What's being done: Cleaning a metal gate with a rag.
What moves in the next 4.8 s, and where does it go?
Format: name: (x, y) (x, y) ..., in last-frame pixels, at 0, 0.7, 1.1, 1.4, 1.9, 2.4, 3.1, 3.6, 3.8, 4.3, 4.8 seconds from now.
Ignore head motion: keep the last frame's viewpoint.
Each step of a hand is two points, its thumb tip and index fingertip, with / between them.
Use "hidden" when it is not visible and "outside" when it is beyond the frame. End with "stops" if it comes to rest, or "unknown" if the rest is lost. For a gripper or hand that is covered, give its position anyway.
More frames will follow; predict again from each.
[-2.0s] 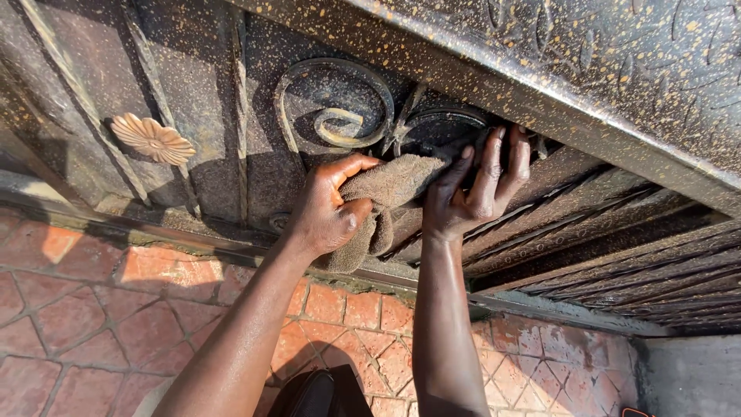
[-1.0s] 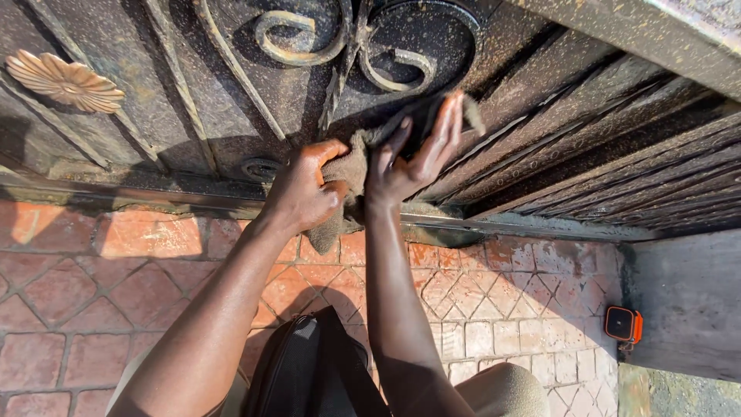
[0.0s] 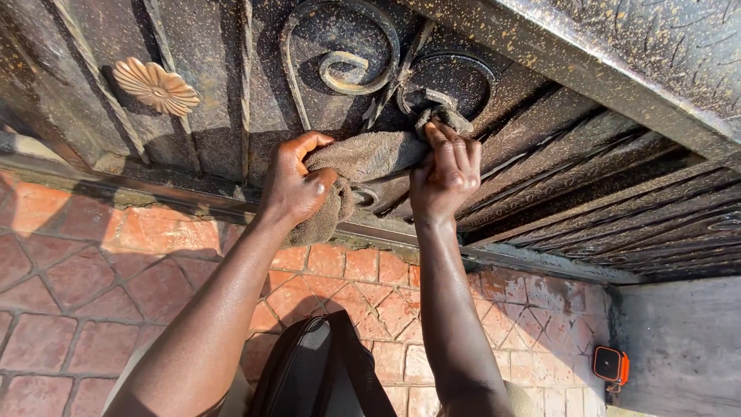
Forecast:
gray-brown cleaning rag: (365, 160) (361, 168) (414, 194) (429, 182) (383, 178) (375, 161) (380, 155) (384, 174) (387, 172) (390, 186) (358, 199)
left hand: (329, 171)/(339, 153) (335, 175)/(341, 159) (392, 212)/(388, 170) (404, 210)/(402, 171) (364, 194)/(377, 169) (354, 187)/(367, 171) (353, 177)/(359, 167) (362, 192)/(367, 178) (365, 194)/(372, 172) (370, 210)/(369, 176) (350, 223)/(352, 205)
right hand: (442, 158)/(431, 126) (409, 158)/(410, 117) (470, 114)/(471, 108) (477, 123)/(468, 105) (425, 155)/(437, 137) (454, 133)/(460, 90) (449, 128)/(450, 97) (455, 148)/(455, 133) (453, 127)/(465, 112) (445, 146)/(438, 126) (380, 181)/(360, 161)

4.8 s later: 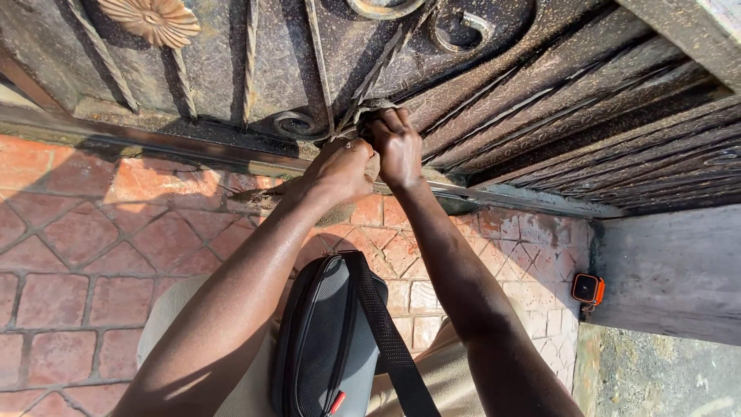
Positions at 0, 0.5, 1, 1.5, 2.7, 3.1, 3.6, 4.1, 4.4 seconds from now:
gray-brown cleaning rag: (368, 156) (373, 141) (379, 141) (385, 155) (355, 149) (361, 162) (341, 161) (339, 154) (357, 172)
left hand: (362, 182)/(363, 163) (365, 182)/(365, 163) (345, 178)/(349, 164) (356, 187)/(357, 173) (346, 198)/(353, 188) (344, 197)/(352, 182) (325, 202)/(330, 191) (321, 198)/(324, 187) (319, 192)/(325, 182)
right hand: (391, 138)/(370, 115) (405, 115)/(415, 105) (424, 116)/(428, 115) (427, 130)/(427, 128) (383, 142)/(385, 139) (372, 173)/(381, 164) (349, 156)/(360, 158) (361, 156)/(364, 152) (376, 158)/(372, 159)

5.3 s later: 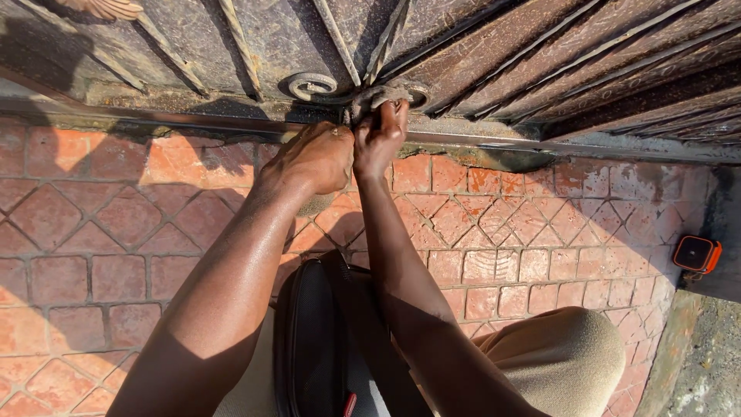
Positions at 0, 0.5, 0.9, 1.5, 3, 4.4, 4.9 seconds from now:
gray-brown cleaning rag: (359, 108) (369, 113) (380, 121) (375, 159) (383, 12) outside (283, 20)
left hand: (334, 169)/(337, 159) (342, 170)/(346, 161) (354, 169)/(361, 153) (346, 174)/(352, 157) (337, 123)/(343, 95) (317, 69)/outside (244, 53)/(243, 6)
right hand: (383, 123)/(374, 112) (390, 118)/(397, 91) (388, 124)/(397, 100) (403, 149)/(402, 134) outside outside outside

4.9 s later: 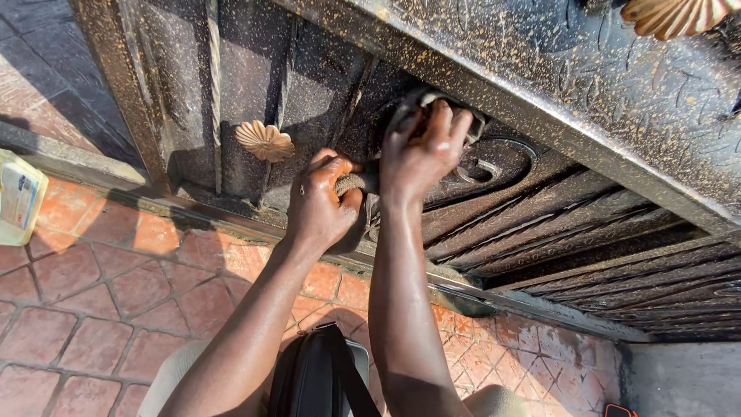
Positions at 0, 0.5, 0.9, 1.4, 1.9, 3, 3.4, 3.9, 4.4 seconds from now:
gray-brown cleaning rag: (365, 180) (362, 173) (369, 167) (366, 175) (346, 185) (398, 180) (386, 163) (378, 157) (353, 166)
left hand: (348, 188)/(353, 174) (327, 180)/(334, 162) (326, 179)/(329, 163) (327, 179)/(332, 164) (334, 181)/(334, 165) (366, 186)/(372, 171) (359, 177)/(366, 162) (337, 155)/(344, 141) (332, 158)/(337, 144)
right hand: (435, 114)/(438, 107) (417, 120)/(426, 111) (447, 139)/(462, 126) (441, 124)/(453, 130) (364, 117)/(383, 90) (458, 140)/(446, 117) (431, 141)/(435, 139) (461, 136)/(452, 135) (387, 133)/(391, 119)

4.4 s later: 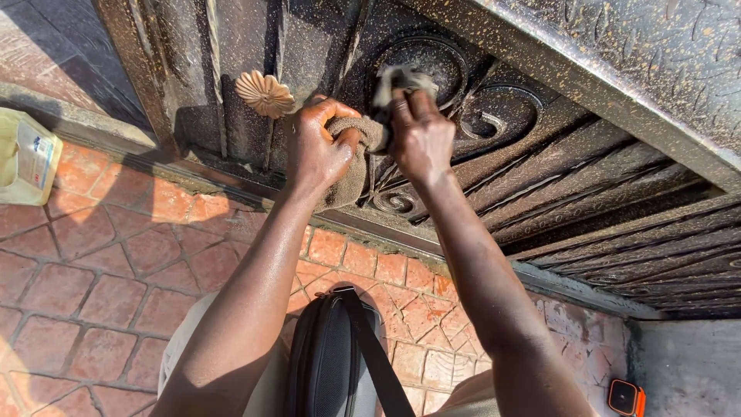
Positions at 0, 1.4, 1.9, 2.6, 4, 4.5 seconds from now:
gray-brown cleaning rag: (368, 137) (365, 149) (360, 119) (387, 145) (381, 185) (364, 190)
left hand: (347, 127)/(352, 113) (334, 132)/(341, 120) (332, 124)/(330, 116) (354, 134)/(360, 120) (368, 218)/(368, 209) (352, 184)/(350, 171)
right hand: (403, 103)/(407, 88) (426, 141)/(425, 113) (397, 113)/(416, 96) (440, 123)/(443, 111) (366, 188)/(375, 198) (383, 181)/(381, 179)

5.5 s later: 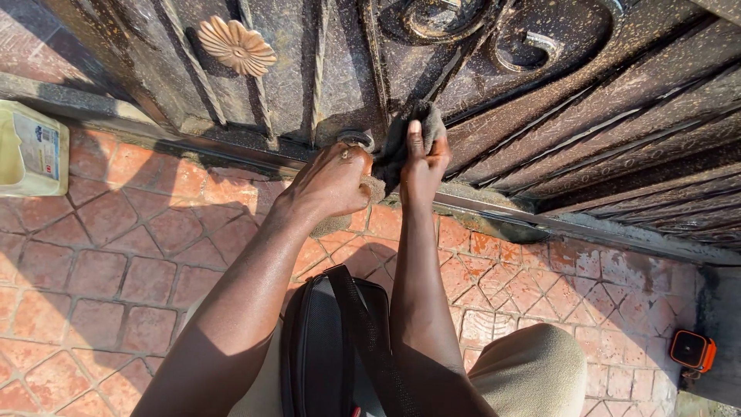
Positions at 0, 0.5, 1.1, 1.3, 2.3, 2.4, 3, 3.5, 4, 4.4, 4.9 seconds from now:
gray-brown cleaning rag: (386, 168) (357, 172) (366, 194) (372, 195) (342, 144) (347, 146) (332, 123) (346, 120) (366, 155) (366, 154) (383, 130)
left hand: (357, 189)/(358, 176) (349, 182)/(346, 171) (351, 195)/(349, 185) (362, 202)/(358, 192) (315, 169)/(303, 162) (318, 171)/(311, 153) (320, 160)/(310, 150) (318, 162)/(312, 154) (334, 163)/(321, 155) (353, 167)/(347, 148) (355, 167)/(352, 153)
right hand: (429, 127)/(424, 117) (395, 124)/(401, 105) (396, 160)/(398, 142) (395, 163)/(394, 149) (405, 65)/(408, 62) (422, 77)/(426, 75) outside outside (431, 104)/(427, 93) (422, 104)/(418, 103) (445, 45)/(435, 45)

